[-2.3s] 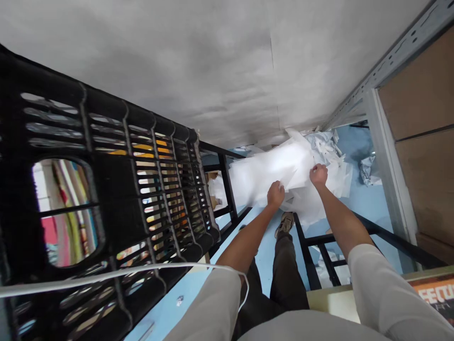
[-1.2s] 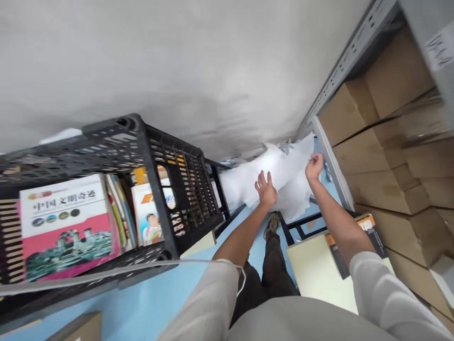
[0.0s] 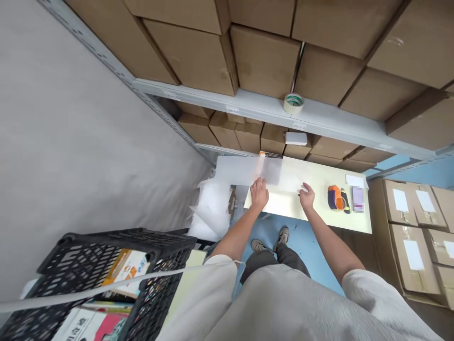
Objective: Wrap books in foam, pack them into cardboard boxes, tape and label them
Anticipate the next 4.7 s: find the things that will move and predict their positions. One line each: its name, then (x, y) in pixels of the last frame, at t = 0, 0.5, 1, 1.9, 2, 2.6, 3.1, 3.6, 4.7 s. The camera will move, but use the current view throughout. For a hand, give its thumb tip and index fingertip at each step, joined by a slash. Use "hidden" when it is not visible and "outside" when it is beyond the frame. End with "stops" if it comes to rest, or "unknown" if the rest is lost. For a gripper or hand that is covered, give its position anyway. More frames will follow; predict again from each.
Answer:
white foam wrapping sheet: (266, 173) (277, 184) (273, 189) (273, 188) (275, 188) (270, 189) (269, 191) (270, 189) (272, 192)
black and orange book: (270, 169) (270, 169) (270, 169) (270, 169) (270, 169) (268, 168) (267, 168) (271, 160) (283, 191)
left hand: (265, 190)/(265, 180) (272, 200)/(275, 191) (268, 210)/(273, 198) (267, 193)/(269, 182) (267, 192)/(269, 180) (265, 200)/(266, 185) (265, 201)/(267, 185) (266, 200)/(267, 184) (274, 203)/(273, 190)
right hand: (301, 190)/(302, 183) (309, 202)/(308, 196) (295, 203)/(294, 194) (288, 193)/(289, 187) (286, 187)/(287, 181) (278, 174)/(279, 172) (275, 171)/(277, 171) (280, 164)/(279, 163) (293, 193)/(292, 193)

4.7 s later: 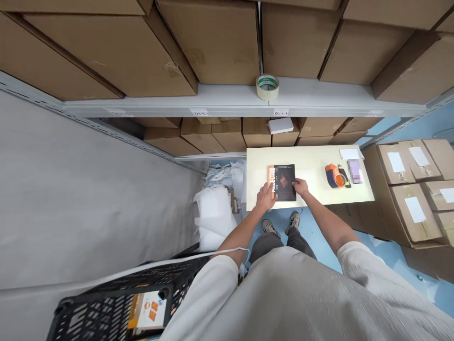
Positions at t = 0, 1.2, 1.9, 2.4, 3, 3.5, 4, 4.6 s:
white foam wrapping sheet: (271, 186) (277, 186) (279, 184) (298, 178) (289, 176) (282, 180) (281, 180) (303, 177)
black and orange book: (282, 183) (282, 182) (282, 182) (302, 177) (292, 174) (283, 178) (284, 178) (306, 176)
left hand: (275, 196)/(271, 183) (274, 199)/(272, 186) (279, 198)/(283, 188) (305, 189)/(303, 183) (290, 182)/(291, 181) (276, 184)/(273, 182) (274, 187)/(270, 180) (297, 187)/(296, 180)
right hand: (292, 182)/(291, 181) (283, 187)/(283, 180) unknown

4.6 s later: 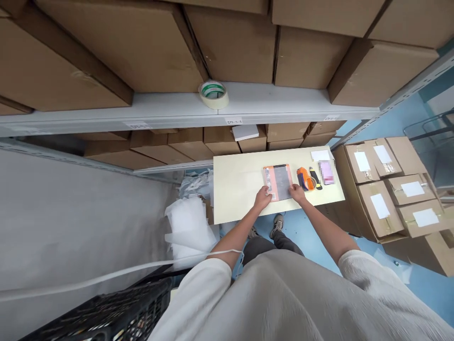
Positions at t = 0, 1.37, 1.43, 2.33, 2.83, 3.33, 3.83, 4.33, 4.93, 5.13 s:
black and yellow utility knife: (315, 178) (304, 163) (295, 167) (239, 181) (240, 197) (243, 213) (273, 186) (314, 174) (315, 179) (315, 179)
left hand: (269, 195)/(269, 187) (261, 200)/(263, 193) (258, 201)/(260, 194) (226, 217)/(229, 209) (225, 218)/(229, 209) (225, 217)/(229, 210) (238, 208)/(242, 200) (263, 198)/(267, 192) (272, 197)/(275, 192) (272, 197)/(276, 192)
right hand: (290, 189)/(290, 186) (308, 169)/(303, 165) (299, 172)/(296, 169) (239, 183)/(243, 184) (243, 199)/(246, 199) (246, 213)/(250, 216) (271, 190)/(274, 191) (316, 178)/(313, 176) (317, 188)/(317, 184) (317, 188)/(316, 185)

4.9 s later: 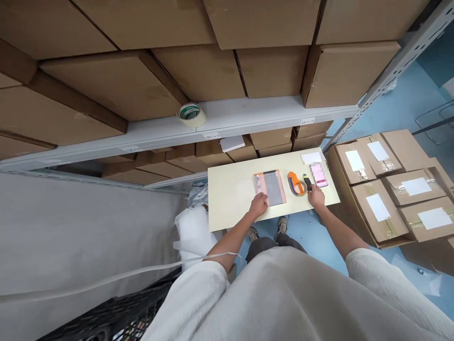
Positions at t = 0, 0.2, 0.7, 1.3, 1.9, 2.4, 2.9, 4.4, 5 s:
white foam wrapping sheet: (265, 190) (265, 191) (266, 189) (267, 189) (249, 191) (246, 196) (237, 194) (221, 186) (226, 186)
black and orange book: (270, 189) (270, 189) (270, 188) (269, 188) (248, 191) (244, 195) (234, 193) (219, 185) (224, 186)
left hand: (264, 203)/(268, 198) (264, 204)/(268, 198) (263, 202)/(267, 197) (266, 204)/(267, 196) (231, 194)/(237, 194) (231, 205)/(231, 200) (226, 204)/(225, 196) (216, 205)/(217, 195) (221, 231)/(216, 220)
right hand: (310, 192)/(310, 188) (310, 192)/(309, 189) (287, 190)/(284, 185) (278, 190)/(283, 183) (257, 194)/(256, 194) (256, 198)/(257, 195) (243, 194)/(245, 193) (241, 189)/(241, 188) (235, 208)/(233, 207)

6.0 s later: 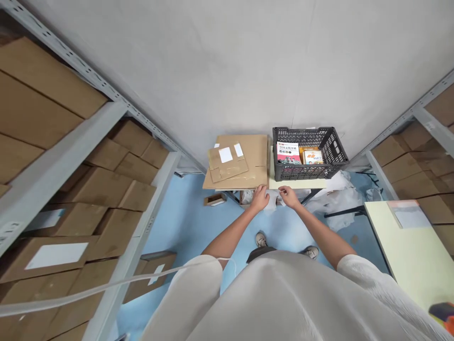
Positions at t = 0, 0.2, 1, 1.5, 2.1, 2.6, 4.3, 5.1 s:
large folding cardboard box: (241, 161) (241, 161) (241, 162) (242, 152) (254, 147) (286, 145) (392, 207) (388, 222)
left hand: (267, 194)/(270, 187) (251, 191)/(255, 184) (238, 184)/(239, 174) (240, 175)/(237, 167) (246, 173)/(244, 166) (254, 175)/(253, 169) (356, 207)/(360, 199) (371, 209)/(373, 209)
right hand: (281, 192)/(278, 190) (268, 191)/(265, 189) (262, 181)/(262, 179) (263, 166)/(263, 164) (277, 157)/(278, 156) (310, 157)/(311, 155) unknown

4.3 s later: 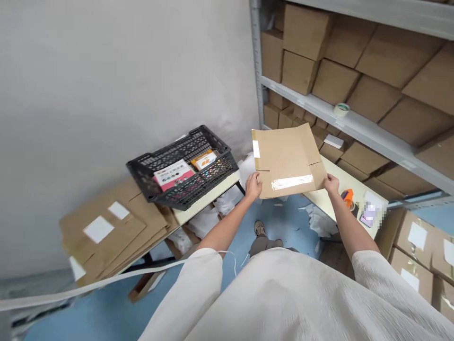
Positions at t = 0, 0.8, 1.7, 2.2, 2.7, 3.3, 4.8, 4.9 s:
large folding cardboard box: (287, 161) (295, 171) (294, 172) (300, 170) (307, 166) (322, 149) (330, 157) (332, 156)
left hand: (260, 182)/(260, 173) (280, 172)/(283, 169) (286, 156)/(286, 151) (286, 154)/(283, 150) (290, 150)/(286, 148) (298, 126)/(296, 131) (309, 137)/(309, 137) (311, 137)/(313, 138)

